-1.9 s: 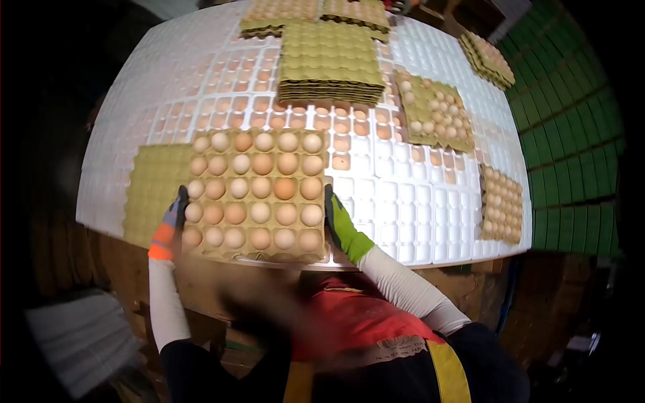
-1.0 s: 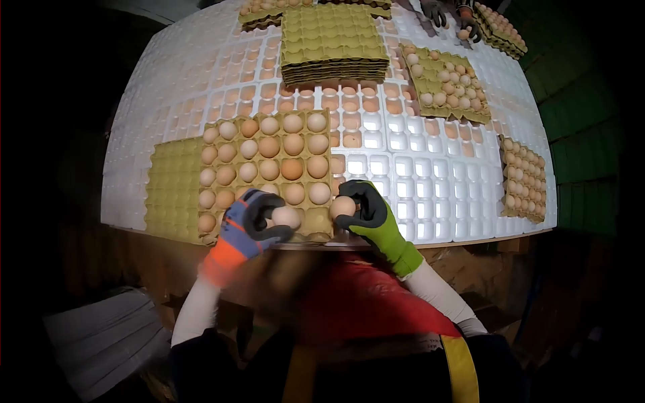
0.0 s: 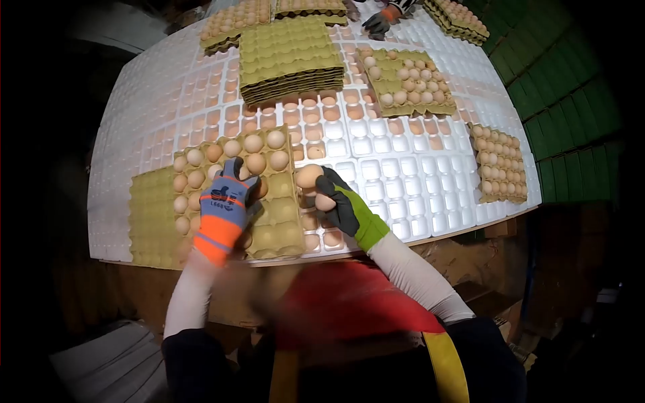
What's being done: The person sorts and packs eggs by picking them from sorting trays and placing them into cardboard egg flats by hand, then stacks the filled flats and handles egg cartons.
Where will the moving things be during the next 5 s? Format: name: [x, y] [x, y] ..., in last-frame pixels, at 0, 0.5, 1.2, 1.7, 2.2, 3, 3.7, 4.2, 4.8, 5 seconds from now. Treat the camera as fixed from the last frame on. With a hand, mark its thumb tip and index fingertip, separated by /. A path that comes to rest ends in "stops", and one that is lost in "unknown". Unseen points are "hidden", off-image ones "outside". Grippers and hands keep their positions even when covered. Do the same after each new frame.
handful of eggs: [315, 185] [365, 124] [364, 142] hidden hidden hidden hidden hidden hidden hidden
handful of eggs: [254, 184] [341, 137] hidden hidden hidden hidden hidden hidden hidden hidden
handful of eggs: hidden hidden hidden [276, 158] [283, 128] [277, 123] [323, 118] [392, 161] [412, 141] [416, 100]
handful of eggs: hidden hidden hidden [255, 162] [230, 156] [231, 148] [248, 191] [296, 194] [335, 196] [335, 199]
left hand: [260, 197]/[266, 181] [342, 147]/[336, 130] [349, 167]/[349, 148] [251, 169]/[252, 153] [235, 176]/[231, 159] [227, 159]/[227, 141] [254, 199]/[243, 171] [324, 179]/[322, 165] [334, 190]/[328, 179] [334, 198]/[326, 186]
right hand: [319, 180]/[306, 175] [367, 130]/[370, 116] [367, 133]/[360, 125] [279, 165]/[277, 142] [278, 144]/[275, 121] [277, 115]/[261, 109] [330, 121]/[329, 117] [395, 157]/[387, 148] [417, 148]/[411, 135] [416, 101]/[417, 91]

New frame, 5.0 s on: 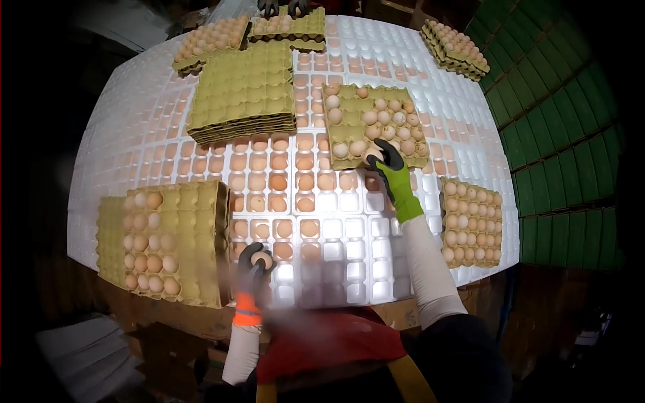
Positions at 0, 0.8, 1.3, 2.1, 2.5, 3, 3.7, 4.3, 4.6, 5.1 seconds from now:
handful of eggs: hidden [167, 287] [178, 259] [164, 240] [241, 258] [309, 277] [331, 274] hidden hidden hidden
handful of eggs: hidden [150, 287] [140, 290] [154, 242] [148, 257] [269, 283] hidden hidden hidden hidden
handful of eggs: hidden hidden hidden hidden hidden hidden [144, 281] [144, 281] [137, 276] [136, 239]
handful of eggs: hidden hidden hidden hidden hidden hidden [132, 288] [127, 292] [128, 283] [118, 266]
left hand: [259, 261]/[257, 244] [246, 308]/[239, 295] [144, 299]/[130, 277] [146, 244]/[152, 233] [145, 265]/[151, 249] [274, 293]/[268, 278] [337, 303]/[345, 291] [131, 296]/[120, 285] [130, 291]/[119, 274] [123, 273]/[114, 256]
right hand: [372, 156]/[377, 144] [228, 249]/[222, 232] [165, 288]/[160, 267] [151, 242]/[158, 235] [235, 262]/[227, 247] [310, 288]/[311, 272] [340, 268]/[333, 263] [149, 300]/[148, 288] [133, 282]/[133, 272] [123, 250]/[121, 231]

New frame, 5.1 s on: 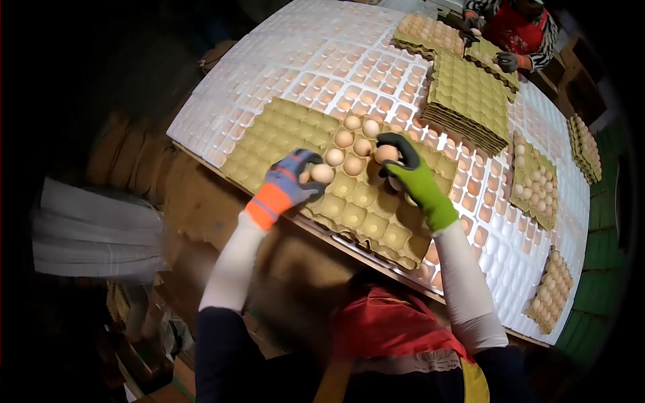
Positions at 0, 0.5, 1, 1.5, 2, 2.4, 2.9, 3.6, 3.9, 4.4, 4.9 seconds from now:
handful of eggs: [389, 161] [430, 199] [508, 287] [511, 302] hidden hidden hidden hidden hidden hidden hidden
handful of eggs: [317, 173] [331, 153] [476, 269] [490, 292] hidden hidden hidden hidden hidden hidden hidden
handful of eggs: hidden hidden hidden hidden hidden [410, 142] [389, 138] [421, 130] [497, 214] [516, 256] [522, 233]
handful of eggs: hidden hidden hidden hidden hidden hidden [348, 136] [350, 123] [334, 106] [495, 240] hidden
left hand: [320, 184]/[319, 160] [329, 162]/[332, 141] [478, 274]/[475, 264] [486, 308]/[494, 294] [488, 267]/[496, 254] [380, 156]/[386, 130] [352, 143]/[335, 124] [345, 124]/[349, 114] [334, 103]/[337, 100] [496, 247]/[491, 236] [493, 231]/[500, 221]
right hand: [385, 162]/[379, 143] [444, 196]/[426, 183] [515, 287]/[508, 283] [510, 305]/[518, 293] [508, 281]/[510, 274] [461, 199]/[460, 183] [389, 148]/[396, 127] [428, 113]/[411, 121] [511, 203]/[493, 196] [514, 260]/[520, 251] [520, 243]/[523, 231]

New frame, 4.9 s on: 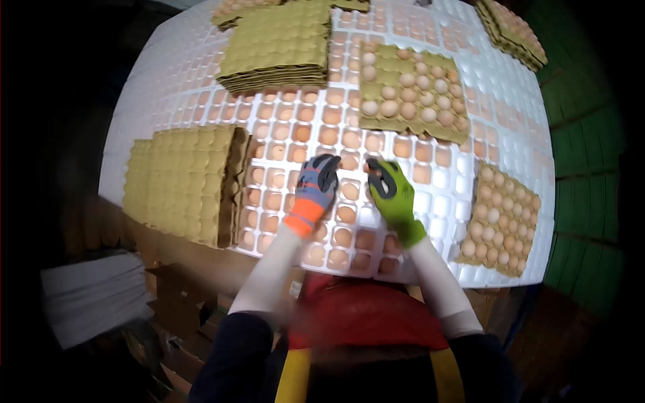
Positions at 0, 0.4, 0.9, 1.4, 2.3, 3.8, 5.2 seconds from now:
green cardboard egg flat: [190, 184] [190, 184] [220, 179] [215, 177] [139, 177] stops
left hand: [333, 177]/[339, 161] [148, 214]/[149, 200] [163, 151]/[160, 140] [158, 147]/[160, 135] [237, 247]/[235, 227] [141, 218]/[133, 211] [191, 202]/[192, 186]
right hand: [374, 181]/[373, 164] [357, 199]/[352, 191] [238, 216]/[236, 210] [248, 229]/[241, 215] [391, 174]/[398, 158] [200, 216]/[200, 203] [287, 224]/[278, 216]

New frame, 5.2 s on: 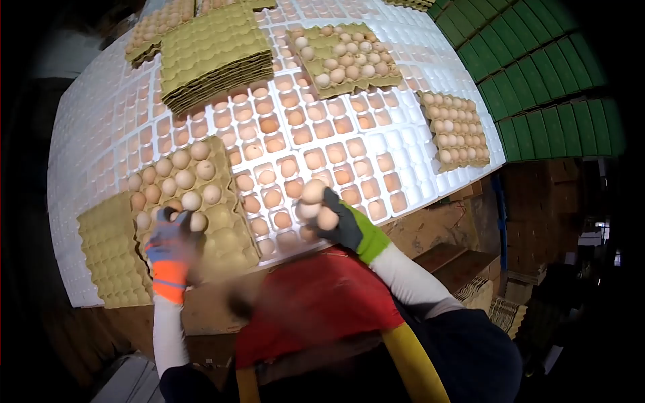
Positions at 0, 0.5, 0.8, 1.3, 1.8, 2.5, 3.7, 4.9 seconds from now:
green cardboard egg flat: [190, 212] [190, 212] [190, 212] [190, 212] [190, 212] [189, 215] [335, 165] [334, 163]
handful of eggs: [316, 205] [438, 187] [435, 171] [432, 167] hidden hidden hidden hidden
handful of eggs: [181, 217] [404, 184] [415, 169] hidden hidden hidden hidden hidden
left hand: [196, 235]/[191, 215] [400, 199]/[400, 176] [412, 162]/[412, 147] [405, 140]/[410, 128] [193, 219]/[179, 208] [139, 226]/[145, 226] [273, 173]/[261, 180] [357, 130]/[354, 112]
right hand: [319, 193]/[299, 197] [434, 189]/[437, 177] [437, 169]/[439, 155] [437, 159]/[433, 149] [376, 182]/[368, 172] [214, 206]/[228, 183] [379, 160]/[378, 148] [388, 119]/[385, 102]

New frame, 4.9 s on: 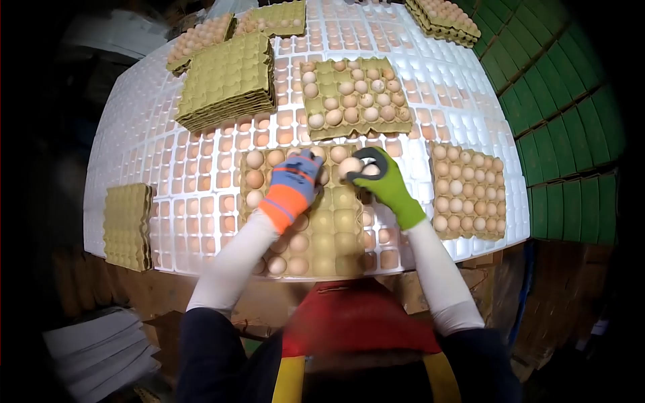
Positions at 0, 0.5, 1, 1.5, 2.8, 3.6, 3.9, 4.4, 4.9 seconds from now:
tan cardboard flat of eggs: [468, 191] [468, 191] [468, 191] [468, 191] [470, 194] [430, 201] stops
handful of eggs: [358, 168] [371, 156] [419, 255] [454, 188] hidden hidden hidden hidden hidden
handful of eggs: [319, 166] [320, 153] [388, 194] hidden hidden hidden hidden hidden hidden
handful of eggs: hidden hidden hidden hidden hidden [477, 234] [495, 220] [487, 202] [491, 168]
handful of eggs: hidden hidden hidden hidden hidden [473, 233] [470, 230] [476, 199] [479, 175]
left hand: [319, 182]/[319, 162] [315, 157]/[317, 146] [385, 217]/[388, 208] [406, 172]/[409, 155] [456, 190]/[441, 185] [467, 239]/[470, 223] [473, 240]/[473, 220] [485, 208]/[483, 194] [481, 184]/[475, 166]
right hand: [351, 176]/[356, 155] [371, 162]/[368, 146] [415, 259]/[420, 240] [447, 192]/[453, 174] [500, 183]/[497, 189] [477, 243]/[480, 227] [486, 231]/[493, 209] [479, 211]/[484, 193] [495, 169]/[489, 165]

